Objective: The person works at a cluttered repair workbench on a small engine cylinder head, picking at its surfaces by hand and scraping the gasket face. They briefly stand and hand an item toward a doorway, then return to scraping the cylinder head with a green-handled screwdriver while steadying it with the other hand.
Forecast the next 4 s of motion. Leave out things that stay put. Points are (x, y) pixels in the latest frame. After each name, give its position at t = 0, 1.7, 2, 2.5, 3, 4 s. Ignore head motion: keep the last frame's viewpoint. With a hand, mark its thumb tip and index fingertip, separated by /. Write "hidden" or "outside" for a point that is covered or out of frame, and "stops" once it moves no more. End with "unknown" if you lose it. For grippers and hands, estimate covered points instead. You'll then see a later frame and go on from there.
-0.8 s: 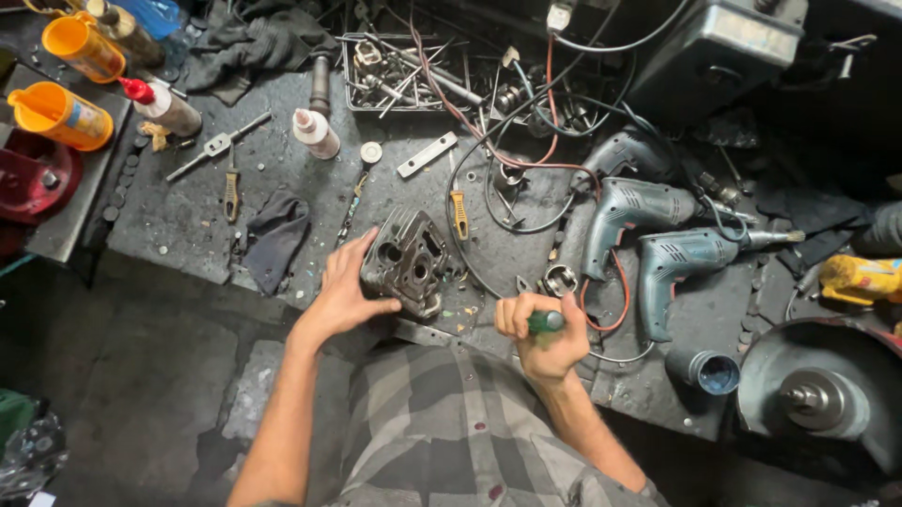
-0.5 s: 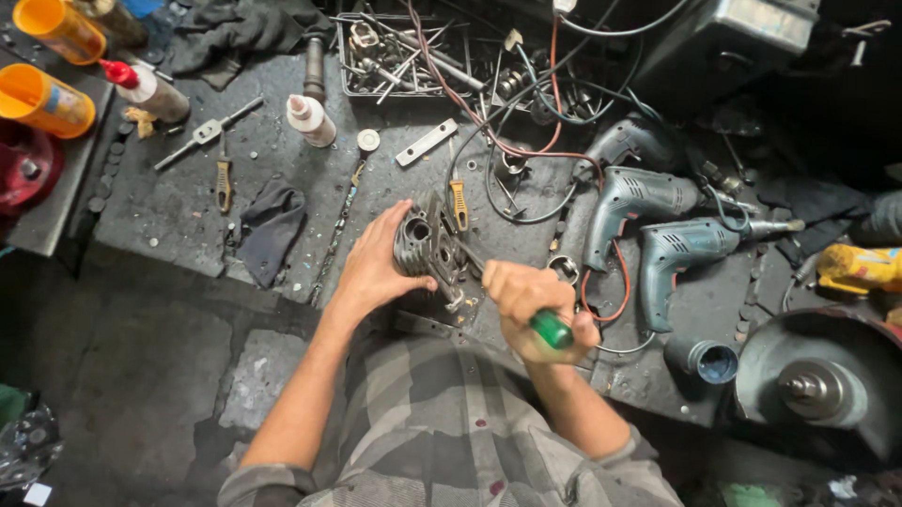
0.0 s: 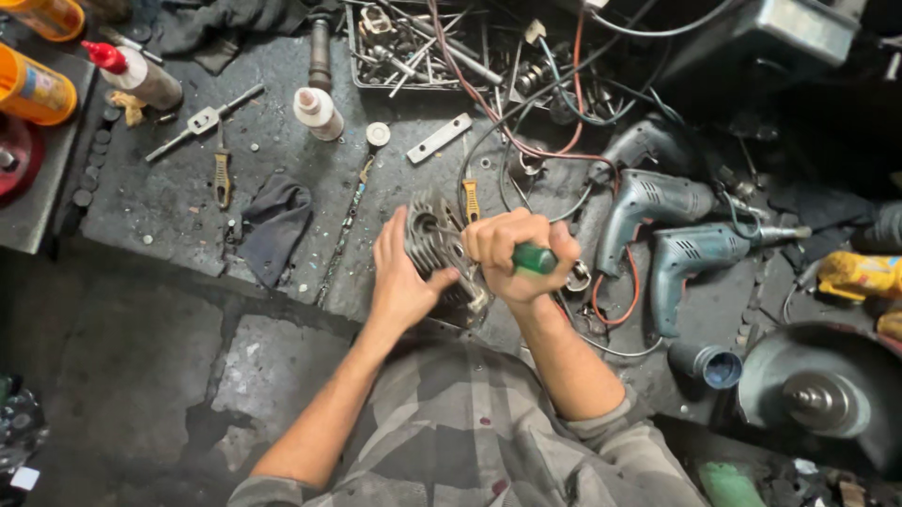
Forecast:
finned metal engine cylinder head: (443, 253) (444, 265) (441, 269) (438, 271) (435, 272) (442, 275)
green-handled screwdriver: (505, 252) (521, 236) (504, 299) (497, 289) (514, 298) (515, 292)
left hand: (459, 277)/(397, 208) (464, 301)/(412, 234) (460, 315)/(408, 245) (452, 315)/(403, 246) (447, 306)/(397, 240) (460, 330)/(411, 251)
right hand: (563, 227)/(514, 268) (584, 198)/(554, 256) (546, 280)/(526, 314) (528, 254)/(511, 299) (555, 283)/(521, 313) (581, 264)/(542, 305)

